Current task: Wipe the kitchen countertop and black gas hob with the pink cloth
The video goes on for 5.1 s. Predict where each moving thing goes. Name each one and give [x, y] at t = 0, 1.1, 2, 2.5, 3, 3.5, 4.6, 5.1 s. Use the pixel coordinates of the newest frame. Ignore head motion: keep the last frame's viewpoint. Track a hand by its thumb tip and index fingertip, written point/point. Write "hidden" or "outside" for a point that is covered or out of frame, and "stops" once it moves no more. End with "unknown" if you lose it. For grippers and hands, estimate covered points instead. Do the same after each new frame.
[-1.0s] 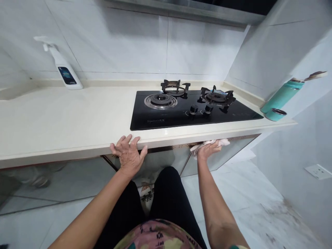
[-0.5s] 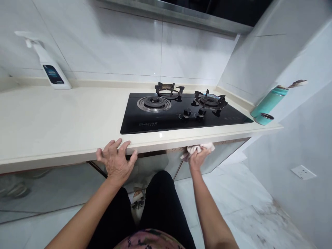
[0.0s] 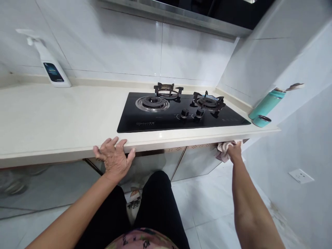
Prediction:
pink cloth: [226, 149] [143, 162] [140, 158] [155, 161] [119, 177] [110, 181] [83, 177] [71, 175]
left hand: [133, 149]/[126, 142] [135, 150]/[129, 143] [134, 152]/[132, 143] [135, 154]/[133, 143] [118, 196]/[121, 183] [123, 189]/[114, 170] [76, 174]/[60, 175] [85, 172]/[72, 170]
right hand: [229, 137]/[232, 136] [140, 162]/[152, 154] [134, 159]/[144, 156] [153, 153]/[166, 152] unknown

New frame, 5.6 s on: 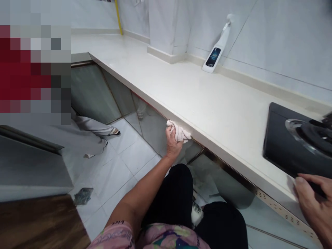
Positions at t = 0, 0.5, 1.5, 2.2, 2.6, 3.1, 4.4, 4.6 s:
pink cloth: [178, 131] [194, 151] [276, 179] [240, 160] [213, 141] [212, 137] outside [315, 200]
left hand: [184, 139]/[180, 130] [190, 155]/[190, 141] [290, 201]/[287, 180] [263, 164]/[253, 156] [225, 133]/[218, 129] [228, 131]/[221, 128] [287, 165]/[293, 162] [286, 166]/[287, 159]
right hand: [299, 181]/[295, 181] [294, 182]/[287, 176] [296, 185]/[285, 172] [293, 181]/[285, 171] [295, 181]/[286, 171] [304, 180]/[291, 169] outside [299, 185]/[310, 184]

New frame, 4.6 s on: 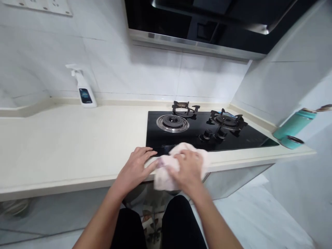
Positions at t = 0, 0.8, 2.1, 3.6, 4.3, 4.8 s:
pink cloth: [179, 166] [246, 155] [171, 158] [148, 144] [151, 142] [146, 120]
left hand: [155, 161]/[157, 155] [155, 161]/[154, 153] [153, 161]/[155, 154] [149, 157]/[145, 143] [166, 145]/[163, 136] [157, 117]/[153, 114]
right hand: [170, 165]/[175, 158] [253, 151]/[249, 149] [165, 151]/[167, 148] [140, 140]/[142, 136] [178, 160]/[177, 149] [178, 165]/[175, 152]

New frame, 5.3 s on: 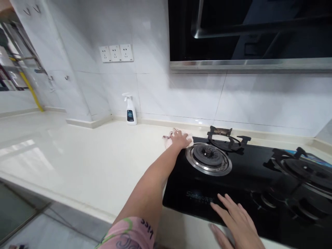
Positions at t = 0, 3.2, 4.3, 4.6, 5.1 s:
pink cloth: [178, 140] [132, 149] [79, 186] [51, 183] [169, 232]
left hand: [191, 139]/[187, 136] [145, 147]/[143, 142] [94, 183]/[100, 172] [70, 174]/[71, 168] outside/[186, 228]
right hand: [213, 230]/[210, 206] [218, 232]/[216, 209] [219, 229]/[217, 206] [218, 228]/[216, 205] [219, 225]/[215, 205]

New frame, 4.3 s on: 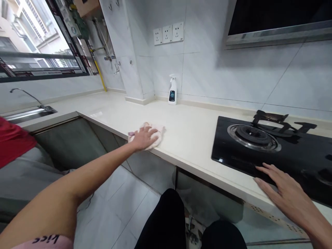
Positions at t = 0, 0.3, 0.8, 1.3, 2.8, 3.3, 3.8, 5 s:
pink cloth: [147, 137] [131, 132] [212, 173] [184, 160] [197, 136] [169, 149] [153, 142] [223, 175]
left hand: [157, 137]/[157, 131] [141, 129]/[138, 126] [230, 191]/[227, 174] [196, 174]/[193, 159] [212, 138]/[210, 132] [175, 151]/[176, 144] [160, 140]/[160, 137] [197, 149]/[205, 149]
right hand: [256, 181]/[255, 170] [255, 180]/[253, 169] [256, 178]/[253, 169] [259, 177]/[254, 169] [254, 177]/[251, 168] [255, 179]/[252, 169] [254, 178]/[251, 168] [209, 178]/[215, 166]

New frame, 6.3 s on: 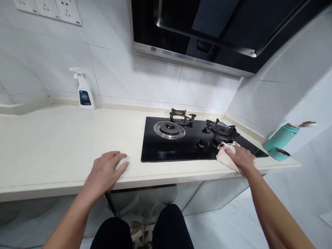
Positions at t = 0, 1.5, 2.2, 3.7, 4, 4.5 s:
pink cloth: [231, 156] [188, 139] [147, 142] [180, 145] [188, 141] hidden
right hand: [226, 148]/[230, 149] [183, 133]/[186, 129] [143, 138]/[142, 136] [178, 139]/[176, 138] [183, 136]/[182, 134] unknown

